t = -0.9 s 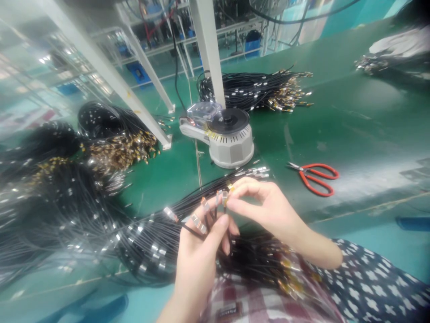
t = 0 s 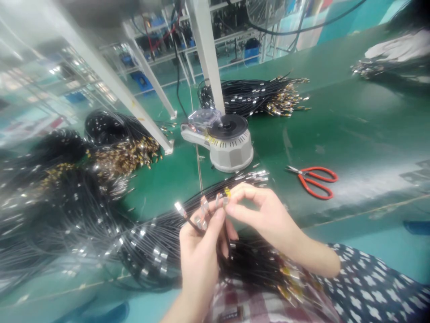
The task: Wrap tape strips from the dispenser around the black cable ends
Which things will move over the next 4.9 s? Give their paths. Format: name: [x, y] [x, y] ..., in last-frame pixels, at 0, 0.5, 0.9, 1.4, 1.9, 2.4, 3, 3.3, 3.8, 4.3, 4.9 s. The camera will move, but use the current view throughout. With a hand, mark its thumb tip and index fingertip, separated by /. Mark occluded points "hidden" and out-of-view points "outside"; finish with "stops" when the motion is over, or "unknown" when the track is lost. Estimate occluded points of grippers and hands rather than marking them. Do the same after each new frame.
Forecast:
yellow tape strip: [224, 206] [219, 202] [218, 202] [218, 206] [220, 207] [249, 222] hidden hidden hidden hidden hidden
yellow tape strip: [228, 192] [227, 191] [227, 191] [221, 187] [225, 188] [225, 179] [222, 185] [229, 185] [239, 212] [233, 200] [227, 208]
left hand: [223, 209]/[224, 203] [224, 212]/[221, 214] [224, 214]/[221, 213] [221, 209]/[222, 211] [224, 211]/[221, 216] [225, 209]/[229, 215] [229, 214]/[234, 215] [225, 211]/[232, 219] [230, 210]/[228, 212] [226, 208]/[226, 205] [229, 214]/[228, 201]
right hand: [227, 206]/[235, 214] [230, 198]/[225, 200] [224, 204]/[229, 210] [221, 202]/[225, 207] [219, 205]/[225, 208] [229, 191]/[225, 200] [230, 204]/[228, 217] [237, 189]/[234, 176] [240, 197]/[235, 202] [234, 200]/[238, 207] [229, 207]/[237, 211]

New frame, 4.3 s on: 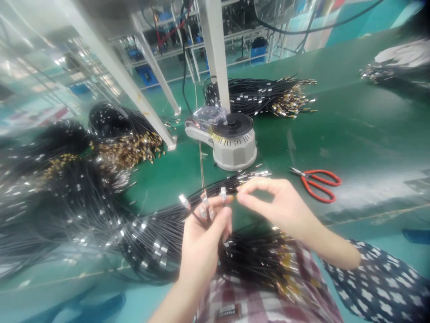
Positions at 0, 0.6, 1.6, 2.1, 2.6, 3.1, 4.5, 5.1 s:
bunch of black cables with metal plugs: [207, 216] [207, 223] [207, 223] [206, 221] [202, 220] [202, 220] [218, 215] [210, 213]
yellow tape strip: [235, 197] [229, 206] [229, 206] [228, 205] [225, 204] [223, 201] [259, 220] [263, 223]
left hand: [229, 205]/[228, 202] [231, 212]/[231, 199] [231, 210]/[232, 204] [233, 210]/[224, 213] [229, 210]/[220, 213] [226, 207]/[220, 212] [248, 216]/[243, 215] [228, 205]/[229, 215]
right hand: [237, 198]/[240, 205] [232, 205]/[239, 209] [233, 204]/[241, 209] [232, 202]/[237, 207] [231, 208]/[234, 207] [232, 200]/[236, 206] [232, 196]/[234, 199] [232, 201]/[239, 205]

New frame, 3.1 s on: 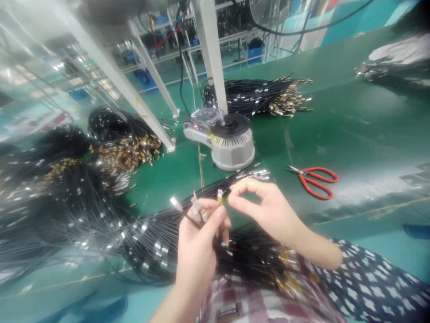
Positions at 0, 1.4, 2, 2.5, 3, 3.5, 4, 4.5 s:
bunch of black cables with metal plugs: [202, 219] [217, 214] [209, 212] [202, 211] [202, 218] [204, 218] [205, 217] [206, 213]
yellow tape strip: [222, 200] [257, 218] [277, 233] stops
left hand: [225, 206]/[219, 211] [246, 214]/[242, 214] [227, 204]/[228, 214] [223, 202]/[218, 209] [228, 209]/[227, 212] [230, 209]/[229, 215] [232, 210]/[231, 215] [231, 205]/[228, 212]
right hand: [231, 199]/[235, 204] [230, 195]/[233, 198] [231, 200]/[238, 203] [232, 197]/[238, 203] [234, 210]/[236, 208] [231, 203]/[233, 206] [230, 204]/[235, 208] [232, 198]/[232, 203]

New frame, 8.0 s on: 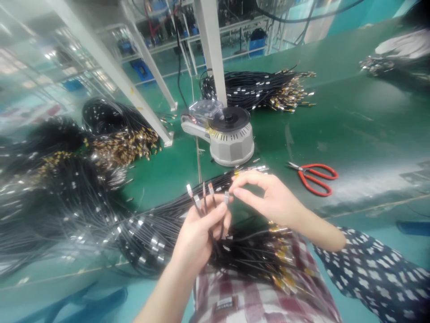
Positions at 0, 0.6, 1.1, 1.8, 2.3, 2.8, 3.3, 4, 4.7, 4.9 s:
yellow tape strip: [236, 175] [242, 172] [245, 201] [230, 204] [234, 202] [228, 205] stops
left hand: [229, 203]/[231, 203] [234, 207]/[229, 209] [232, 201]/[231, 201] [233, 203]/[227, 207] [225, 205]/[223, 201] [228, 207]/[229, 202] [229, 208]/[228, 202] [231, 209]/[225, 211] [228, 207]/[225, 211] [229, 207]/[228, 214]
right hand: [235, 192]/[234, 197] [248, 187]/[242, 190] [254, 189]/[245, 192] [236, 202]/[235, 204] [233, 203]/[238, 207] [230, 203]/[237, 210] [231, 202]/[236, 209] [231, 196]/[233, 205] [227, 201]/[232, 208] [224, 202]/[230, 207]

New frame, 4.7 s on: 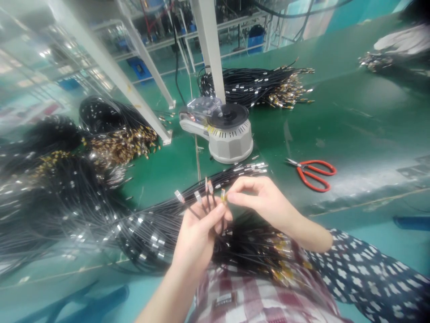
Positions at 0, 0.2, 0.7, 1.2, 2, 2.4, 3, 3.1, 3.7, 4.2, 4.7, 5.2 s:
yellow tape strip: [224, 198] [224, 200] [222, 201] [224, 207] [247, 296] stops
yellow tape strip: hidden hidden hidden hidden hidden hidden hidden hidden [212, 150] [232, 196] [238, 193] [237, 192]
yellow tape strip: hidden hidden hidden hidden hidden hidden [204, 127] [203, 127] [200, 128] [229, 170] [248, 167] [256, 166]
left hand: [227, 203]/[225, 208] [228, 203]/[228, 210] [232, 207]/[226, 207] [233, 214]/[230, 220] [232, 201]/[232, 203] [223, 199]/[221, 204] [223, 201]/[221, 206] [223, 201]/[221, 206] [221, 198]/[218, 203] [226, 194]/[224, 195] [230, 200]/[227, 207] [227, 201]/[219, 192]
right hand: [226, 197]/[231, 204] [223, 198]/[229, 203] [225, 198]/[231, 203] [226, 209]/[230, 210] [221, 186]/[233, 193] [212, 136]/[208, 139] [212, 132]/[204, 134] [211, 134]/[204, 133] [219, 131]/[207, 136] [227, 176]/[219, 186] [237, 185]/[233, 175] [237, 192]/[243, 177]

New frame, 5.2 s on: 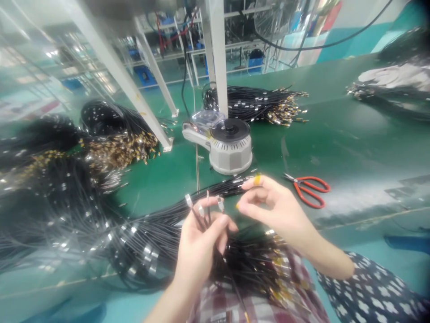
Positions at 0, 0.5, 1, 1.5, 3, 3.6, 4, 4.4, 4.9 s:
bunch of black cables with metal plugs: [206, 222] [209, 223] [209, 224] [208, 224] [207, 223] [208, 224] [207, 223] [214, 225] [213, 227]
yellow tape strip: [238, 205] [230, 210] [229, 211] [228, 210] [226, 207] [227, 212] [227, 212] [234, 220] [268, 234]
yellow tape strip: [257, 180] [249, 181] [248, 180] [248, 181] [251, 182] [247, 183] [252, 181] [241, 185] [244, 175]
left hand: [228, 214]/[220, 204] [232, 218]/[232, 205] [233, 217]/[231, 205] [232, 216]/[230, 205] [231, 213]/[224, 223] [230, 214]/[227, 223] [234, 218]/[225, 226] [238, 227]/[232, 235] [236, 218]/[234, 222]
right hand: [239, 205]/[244, 190] [234, 208]/[238, 193] [232, 208]/[237, 194] [231, 209]/[237, 196] [235, 200]/[238, 194] [228, 207]/[239, 195] [230, 209]/[245, 200] [232, 217]/[238, 198] [228, 202]/[237, 189]

